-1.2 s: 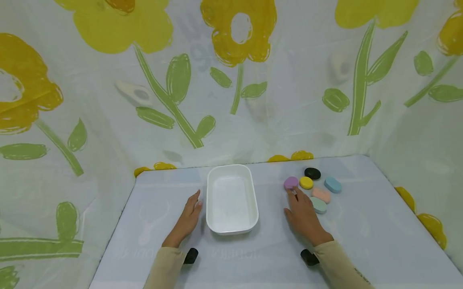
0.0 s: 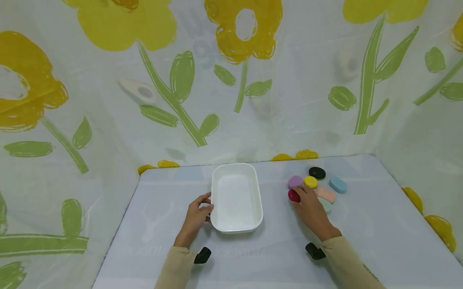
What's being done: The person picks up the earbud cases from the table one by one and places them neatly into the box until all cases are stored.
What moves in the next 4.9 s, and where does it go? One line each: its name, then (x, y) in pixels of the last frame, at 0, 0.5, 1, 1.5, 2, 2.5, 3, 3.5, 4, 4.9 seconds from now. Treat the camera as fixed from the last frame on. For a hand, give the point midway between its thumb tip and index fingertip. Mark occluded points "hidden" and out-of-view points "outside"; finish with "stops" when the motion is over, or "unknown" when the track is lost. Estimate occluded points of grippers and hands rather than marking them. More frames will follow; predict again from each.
crimson round earbud case: (294, 195) (270, 184) (247, 179) (238, 180) (231, 185) stops
mint green earbud case: (323, 205) (323, 205) (323, 205) (323, 205) (323, 205) (323, 205) (322, 205) (321, 205) (319, 206) (282, 188)
right hand: (291, 197) (266, 186) (244, 181) (234, 181) (234, 181) (258, 180) (302, 197) (321, 206) (319, 207) (280, 188)

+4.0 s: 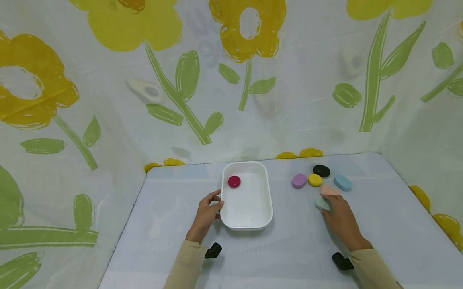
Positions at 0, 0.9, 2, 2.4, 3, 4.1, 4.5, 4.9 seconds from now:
mint green earbud case: (323, 204) (286, 185) (250, 177) (250, 178) (254, 180) stops
right hand: (323, 205) (284, 185) (248, 178) (248, 178) (256, 176) (299, 182) (297, 184) (297, 185)

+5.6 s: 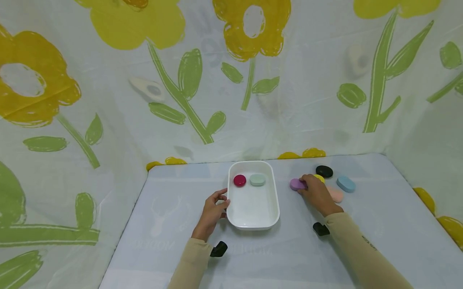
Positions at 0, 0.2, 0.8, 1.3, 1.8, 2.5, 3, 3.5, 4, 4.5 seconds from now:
purple oval earbud case: (298, 185) (298, 184) (281, 175) (257, 179) (249, 187) (244, 188) (243, 191) stops
right hand: (298, 187) (297, 187) (280, 176) (255, 181) (247, 189) (243, 190) (263, 184) (313, 187) (330, 192) (330, 193)

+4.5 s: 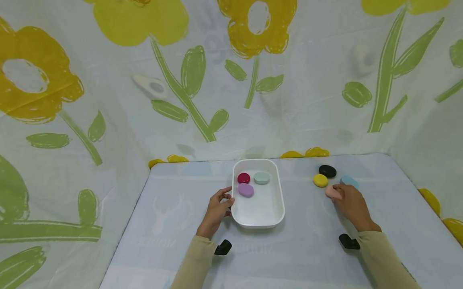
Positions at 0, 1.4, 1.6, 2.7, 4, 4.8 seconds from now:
peach pink earbud case: (334, 193) (269, 180) (264, 182) (265, 191) stops
yellow round earbud case: (320, 181) (320, 181) (320, 181) (320, 181) (319, 181) (306, 184)
right hand: (333, 193) (267, 182) (262, 184) (267, 184) (317, 183) (303, 186)

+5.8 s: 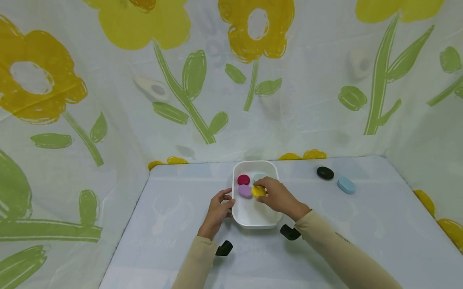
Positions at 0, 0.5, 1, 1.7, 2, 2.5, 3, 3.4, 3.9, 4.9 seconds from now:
yellow round earbud case: (258, 192) (249, 198) (248, 201) (248, 205) stops
light blue earbud case: (347, 185) (347, 185) (347, 185) (347, 185) (347, 185) (347, 185) (346, 185) (346, 184) (345, 186) (335, 194)
right hand: (254, 194) (245, 202) (244, 203) (276, 189) (312, 187) (346, 186) (346, 186) (346, 186) (346, 187) (334, 195)

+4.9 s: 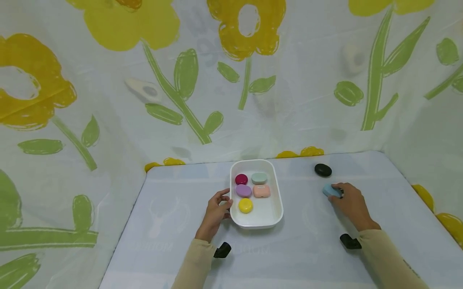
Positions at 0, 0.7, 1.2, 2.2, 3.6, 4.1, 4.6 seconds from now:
light blue earbud case: (333, 191) (288, 184) (267, 189) (261, 200) (266, 202) stops
right hand: (332, 193) (288, 185) (264, 191) (259, 205) (319, 170) (321, 171) (318, 174)

